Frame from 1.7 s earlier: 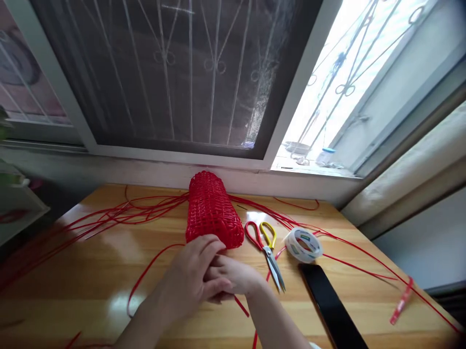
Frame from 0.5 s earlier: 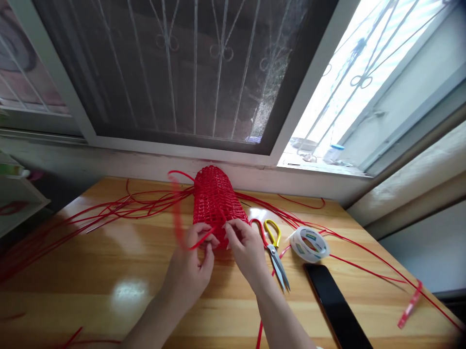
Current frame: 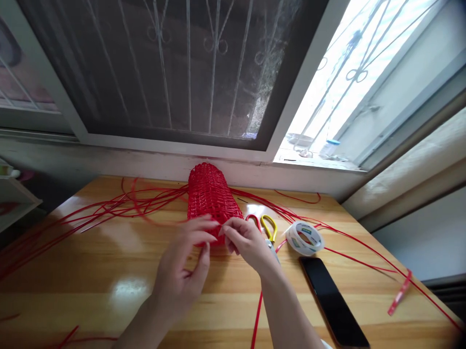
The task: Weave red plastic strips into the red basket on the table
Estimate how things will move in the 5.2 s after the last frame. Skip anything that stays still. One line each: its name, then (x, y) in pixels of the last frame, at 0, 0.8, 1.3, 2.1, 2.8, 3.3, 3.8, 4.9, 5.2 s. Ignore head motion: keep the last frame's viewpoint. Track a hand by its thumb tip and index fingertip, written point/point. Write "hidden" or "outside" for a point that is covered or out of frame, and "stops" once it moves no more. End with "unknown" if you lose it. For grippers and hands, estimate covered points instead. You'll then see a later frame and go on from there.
red plastic strip: (135, 202) (101, 255) (124, 248) (124, 240) (141, 234) (124, 246) (131, 259) (150, 237) (150, 238)
left hand: (204, 244)/(211, 238) (193, 225)/(191, 227) (199, 227)/(201, 222) (200, 224)/(200, 223) (203, 222)/(203, 211) (199, 223)/(205, 215) (202, 229)/(209, 221) (209, 226)/(212, 223) (210, 226)/(211, 221)
right hand: (223, 227)/(224, 237) (220, 225)/(217, 224) (220, 225)/(217, 225) (220, 226)/(216, 226) (220, 226)/(217, 226) (220, 229)/(216, 223) (220, 235)/(222, 228) (214, 229)/(214, 229) (213, 225)/(215, 228)

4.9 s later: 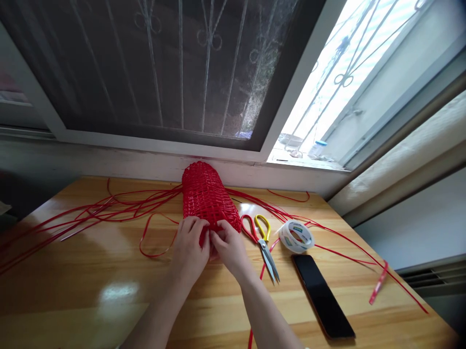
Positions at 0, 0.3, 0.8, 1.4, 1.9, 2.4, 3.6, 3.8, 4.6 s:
red woven basket: (207, 199) (208, 198) (209, 199) (210, 200) (210, 200) (205, 206) (212, 231) (211, 233) (215, 235)
red plastic strip: (141, 244) (141, 245) (142, 248) (143, 248) (143, 248) (138, 265) (133, 293) (131, 305) (263, 272)
left hand: (205, 230)/(208, 226) (206, 230)/(206, 225) (208, 231)/(206, 229) (207, 231)/(206, 228) (207, 232)/(205, 231) (206, 244)/(205, 243) (210, 274)/(197, 266) (217, 275)/(203, 269) (201, 275)/(207, 261)
right hand: (210, 232)/(210, 232) (209, 228)/(211, 232) (211, 230)/(214, 234) (210, 232)/(213, 235) (211, 236)/(213, 238) (212, 243)/(216, 246) (220, 284)/(217, 281) (230, 282)/(231, 275) (269, 260)/(257, 250)

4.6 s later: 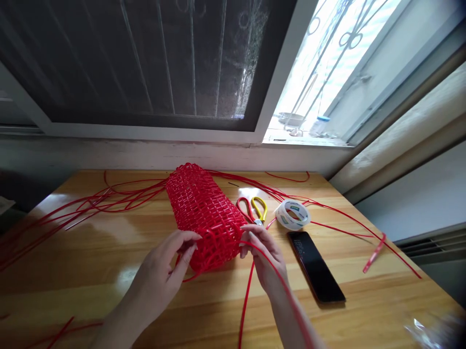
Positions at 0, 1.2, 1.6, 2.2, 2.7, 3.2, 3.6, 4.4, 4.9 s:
red woven basket: (205, 215) (207, 215) (206, 216) (199, 220) (195, 222) (193, 221) (193, 219) (189, 219) (190, 216)
red plastic strip: (251, 246) (272, 210) (267, 214) (271, 215) (279, 207) (280, 219) (280, 213) (269, 209) (259, 212)
left hand: (192, 252)/(198, 240) (197, 251)/(217, 232) (211, 239)/(217, 236) (186, 254)/(185, 251) (200, 251)/(186, 269) (199, 235)/(197, 232) (204, 257)/(206, 242) (194, 251)/(191, 261) (198, 252)/(188, 253)
right hand: (258, 235)/(247, 227) (265, 205)/(259, 212) (264, 208)/(253, 215) (261, 205)/(260, 209) (280, 202)/(263, 202) (237, 237)/(245, 249) (260, 217)/(259, 227) (225, 226)/(230, 239) (228, 226)/(236, 237)

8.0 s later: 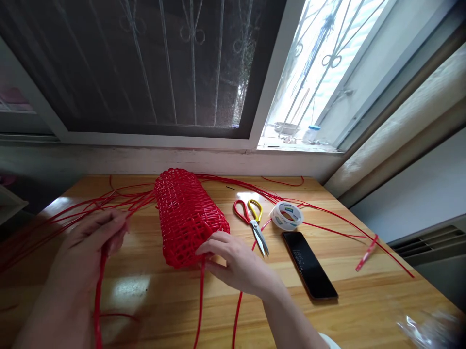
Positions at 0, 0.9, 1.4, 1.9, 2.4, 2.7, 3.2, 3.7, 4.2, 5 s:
red plastic strip: hidden (226, 310) (219, 303) (223, 302) (225, 302) (224, 302) (225, 301) (226, 300) (211, 300) (207, 302)
right hand: (207, 262)/(195, 256) (230, 227)/(222, 226) (217, 235)/(210, 234) (220, 239)/(211, 235) (218, 241)/(209, 235) (217, 240)/(207, 234) (219, 242)/(214, 237) (218, 248)/(209, 242) (212, 254)/(207, 241) (208, 252)/(209, 245)

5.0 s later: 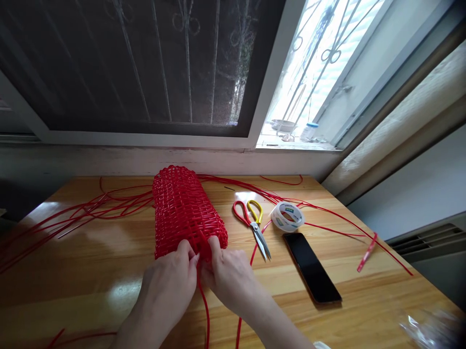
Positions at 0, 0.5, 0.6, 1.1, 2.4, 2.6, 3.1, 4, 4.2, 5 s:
red plastic strip: (208, 318) (204, 318) (206, 317) (204, 315) (210, 316) (211, 317) (204, 319) (168, 308) (227, 308) (238, 249)
left hand: (191, 255)/(190, 263) (194, 256)/(192, 265) (195, 258)/(193, 266) (195, 255)/(194, 263) (198, 240)/(196, 238) (197, 240)/(193, 237) (192, 250)/(195, 235) (165, 258)/(176, 258) (189, 266)/(207, 255) (196, 247)/(184, 267)
right hand: (208, 261)/(208, 252) (214, 255)/(212, 257) (216, 256)/(217, 259) (212, 260)/(210, 248) (220, 244)/(220, 241) (215, 252)/(217, 249) (251, 211)/(253, 215) (231, 217)/(232, 221) (222, 228)/(225, 235) unknown

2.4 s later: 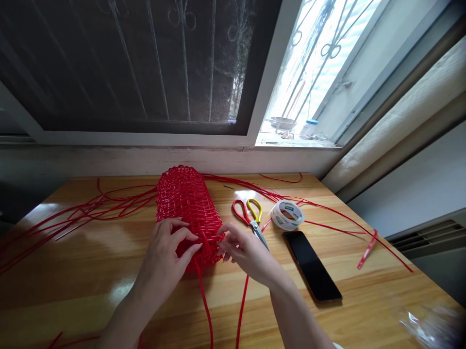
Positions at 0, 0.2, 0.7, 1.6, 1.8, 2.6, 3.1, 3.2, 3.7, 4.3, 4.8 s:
red woven basket: (187, 215) (188, 215) (188, 215) (186, 216) (186, 216) (184, 215) (184, 215) (183, 215) (188, 213) (179, 214) (164, 215)
red plastic strip: (209, 318) (210, 319) (203, 320) (167, 311) (227, 309) (237, 250) (242, 221) (242, 222) (262, 209) (262, 211) (262, 219)
left hand: (197, 241)/(195, 238) (196, 241)/(192, 238) (191, 251)/(194, 235) (163, 259)/(174, 259) (187, 267)/(205, 256) (194, 248)/(182, 268) (197, 246)/(186, 259) (200, 248)/(188, 250) (201, 245)/(200, 232) (197, 241)/(205, 220) (161, 238)/(168, 218)
right hand: (220, 244)/(219, 242) (214, 252)/(216, 249) (250, 210)/(253, 214) (230, 217)/(231, 220) (221, 229)/(224, 235) unknown

